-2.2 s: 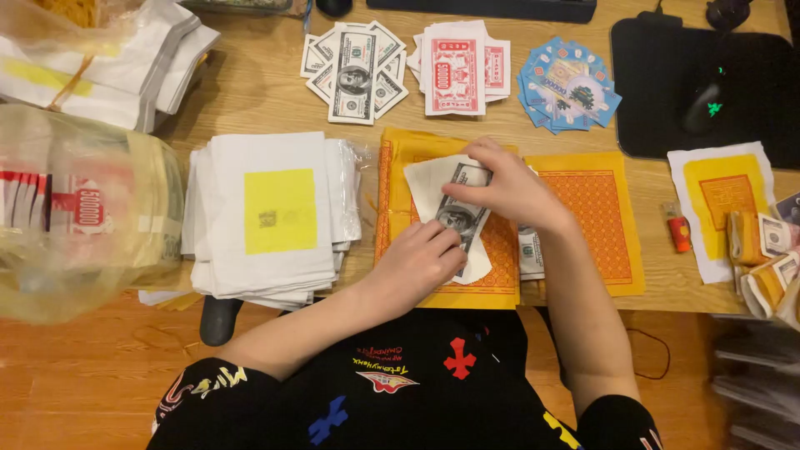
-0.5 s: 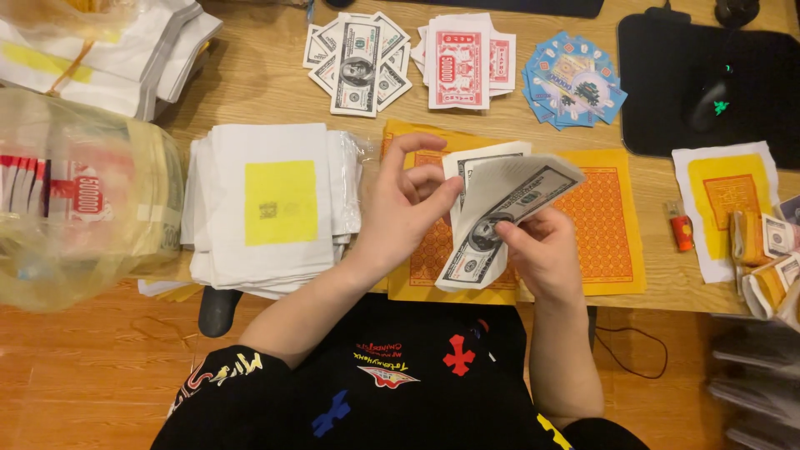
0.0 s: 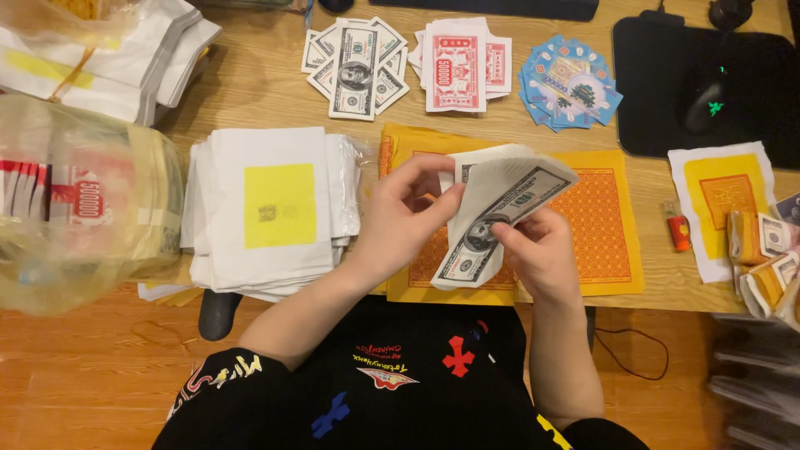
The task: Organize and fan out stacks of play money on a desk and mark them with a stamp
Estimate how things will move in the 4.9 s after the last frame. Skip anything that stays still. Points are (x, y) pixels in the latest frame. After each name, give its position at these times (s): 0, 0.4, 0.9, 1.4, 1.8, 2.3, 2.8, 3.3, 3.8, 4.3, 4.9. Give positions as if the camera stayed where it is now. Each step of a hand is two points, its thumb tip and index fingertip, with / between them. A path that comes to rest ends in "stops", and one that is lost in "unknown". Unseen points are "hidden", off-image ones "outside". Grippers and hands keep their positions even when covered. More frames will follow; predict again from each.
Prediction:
stack of play dollar bills: (498, 215) (498, 215) (496, 215) (478, 216) (469, 246) (457, 222) stops
small batch of play dollar bills: hidden hidden hidden hidden (516, 191) (558, 209) (562, 197) (518, 166) (470, 138) (355, 50) (349, 64)
left hand: (455, 191)/(454, 167) (459, 195)/(465, 174) (462, 199)/(451, 171) (455, 234)/(474, 218) (469, 240)/(479, 224) (514, 196)/(522, 163) (518, 219)/(525, 173) (526, 211)/(536, 211) (456, 153)/(465, 139) (341, 38)/(343, 35) (426, 160)/(429, 147)
right hand: (488, 228)/(491, 200) (488, 228)/(493, 200) (488, 229)/(495, 207) (585, 223)/(513, 177) (516, 185)/(528, 163) (568, 185)/(579, 162) (556, 198)/(565, 185) (551, 164)/(538, 140) (585, 155)/(604, 104) (586, 165)/(626, 111) (530, 171)/(533, 139)

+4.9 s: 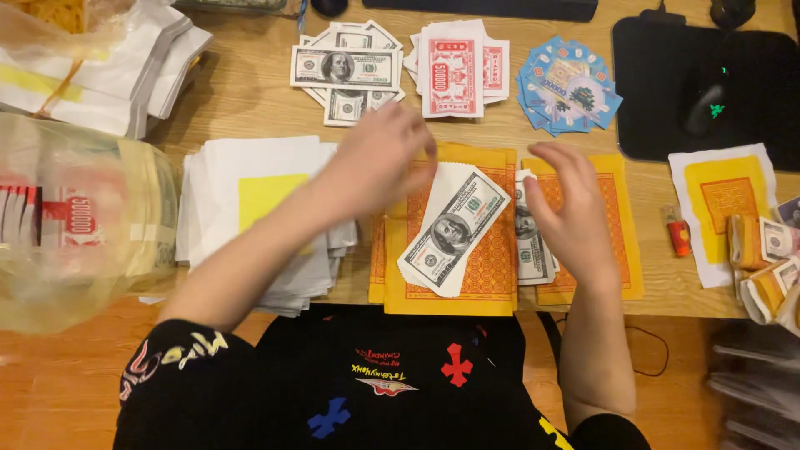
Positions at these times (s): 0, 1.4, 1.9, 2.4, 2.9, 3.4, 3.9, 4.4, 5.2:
stack of play dollar bills: (452, 229) (483, 230) (510, 238) (511, 239) (510, 239) (509, 238) (508, 240) (504, 261) (461, 239)
left hand: (423, 168)/(426, 155) (467, 244)/(461, 231) (469, 200)/(474, 183) (462, 198)/(471, 183) (461, 200)/(468, 190) (475, 209)/(475, 183) (470, 207)/(479, 189) (487, 272)/(499, 250) (458, 228)/(447, 170)
right hand: (530, 180)/(532, 147) (479, 246)/(485, 222) (505, 233)/(506, 219) (504, 231)/(504, 214) (504, 228)/(503, 211) (502, 230)/(500, 213) (499, 237)/(500, 222) (544, 238)/(526, 181) (618, 219)/(634, 220)

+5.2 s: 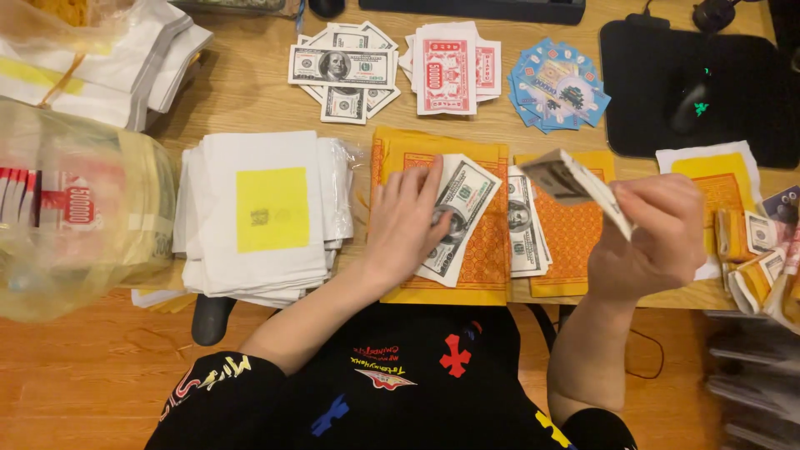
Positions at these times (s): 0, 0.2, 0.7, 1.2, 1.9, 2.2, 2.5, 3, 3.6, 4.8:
small batch of play dollar bills: (578, 188) (573, 207) (542, 213) (531, 212) (501, 240) (478, 191) (471, 188) (410, 149) (345, 58) (343, 72)
left hand: (452, 215)/(441, 158) (474, 205)/(471, 183) (515, 231)/(522, 226) (507, 213)/(502, 222) (499, 264)/(517, 240) (483, 216)/(485, 211) (477, 213)/(484, 208) (425, 156)/(427, 137) (336, 54)/(331, 42) (443, 244)/(438, 243)
right hand: (604, 193)/(620, 194) (614, 202)/(595, 216) (588, 231)/(571, 227) (583, 226)/(554, 227) (508, 217)/(519, 209) (492, 203)/(493, 171) (491, 193)/(513, 146) (529, 180)/(534, 133) (551, 175)/(554, 143) (470, 183)/(480, 143)

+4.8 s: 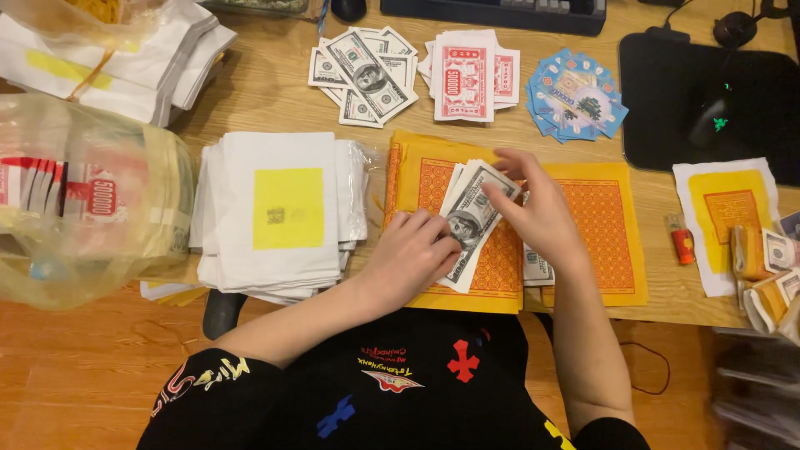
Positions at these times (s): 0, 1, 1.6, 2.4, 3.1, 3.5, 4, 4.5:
stack of play dollar bills: (470, 225) (483, 227) (489, 229) (491, 230) (489, 236) (488, 235) (485, 228) (488, 220)
left hand: (455, 252)/(450, 250) (473, 204)/(458, 210) (465, 183)/(472, 170) (473, 188)/(468, 154) (481, 196)/(489, 191) (476, 198)/(483, 184) (474, 195)/(480, 185) (469, 192)/(466, 189)
right hand: (484, 192)/(496, 153) (481, 225)/(480, 205) (490, 227)/(486, 212) (496, 230)/(487, 209) (493, 237)/(483, 216) (492, 236)/(483, 217) (490, 233)/(481, 213) (501, 202)/(500, 193)

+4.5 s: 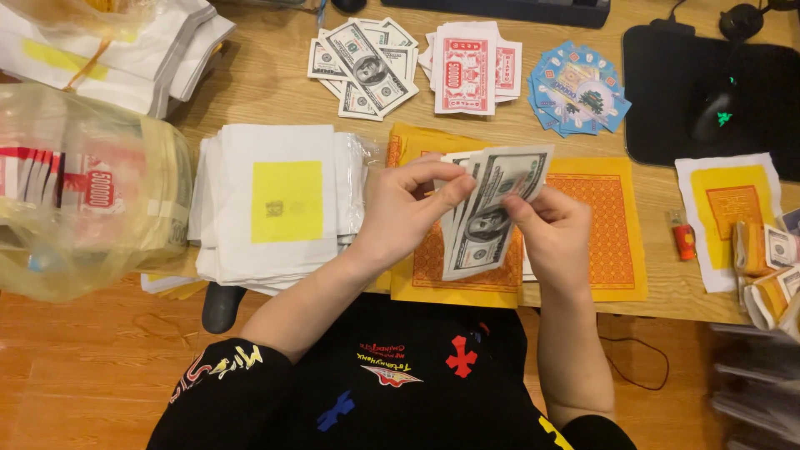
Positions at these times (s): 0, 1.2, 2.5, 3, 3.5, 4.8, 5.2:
stack of play dollar bills: (490, 212) (476, 213) (472, 209) (481, 224) (397, 78) (257, 40) (257, 40)
small batch of play dollar bills: hidden (407, 158) (374, 56) (367, 58) stops
left hand: (471, 183)/(468, 180) (416, 146)/(437, 126) (377, 47)/outside (456, 145)/(469, 122) (362, 80)/(369, 72) (278, 210)/(259, 178) (276, 208)/(239, 172)
right hand: (504, 194)/(502, 185) (493, 183)/(511, 154) (461, 273)/(457, 208) (494, 260)/(485, 235) (561, 224)/(574, 186) (599, 216)/(640, 209) (600, 216)/(650, 197)

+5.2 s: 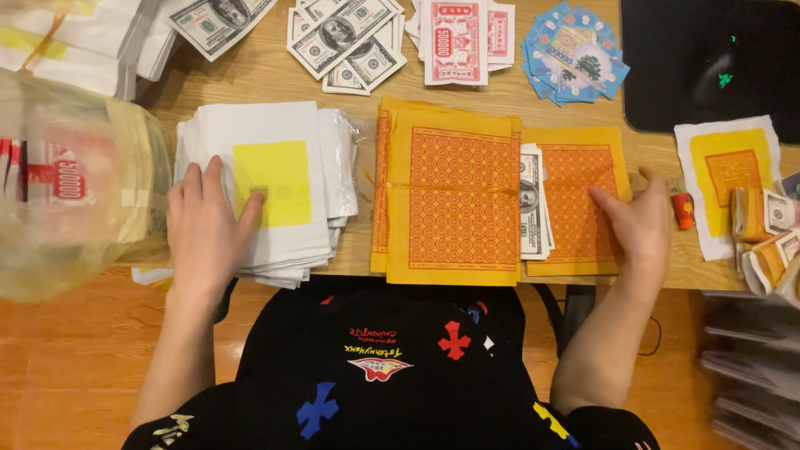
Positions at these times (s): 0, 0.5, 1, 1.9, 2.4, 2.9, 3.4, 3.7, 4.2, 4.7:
thick stack of play dollar bills: (534, 201) (530, 205) (566, 192) (436, 195) (432, 199) (428, 192) (428, 197) (433, 187) (440, 201) (431, 194)
small red stamp with clear cap: (682, 206) (682, 206) (682, 206) (678, 203) (625, 97) (679, 49) (441, 237) (430, 207) (430, 237) (443, 236)
left hand: (257, 197)/(214, 160) (418, 252)/(425, 222) (476, 225)/(488, 179) (424, 167)/(461, 155) (418, 152)/(463, 160) (393, 148)/(461, 149) (420, 168)/(473, 154) (397, 158)/(451, 161) (400, 168)/(472, 160) (384, 143)/(470, 141)
right hand: (593, 191)/(644, 169) (518, 202)/(542, 184) (553, 188)/(586, 175) (669, 203)/(666, 197) (636, 116)/(588, 82) (674, 83)/(644, 45) (467, 230)/(443, 223) (434, 225)/(437, 203) (446, 233)/(434, 226) (467, 229)/(444, 209)

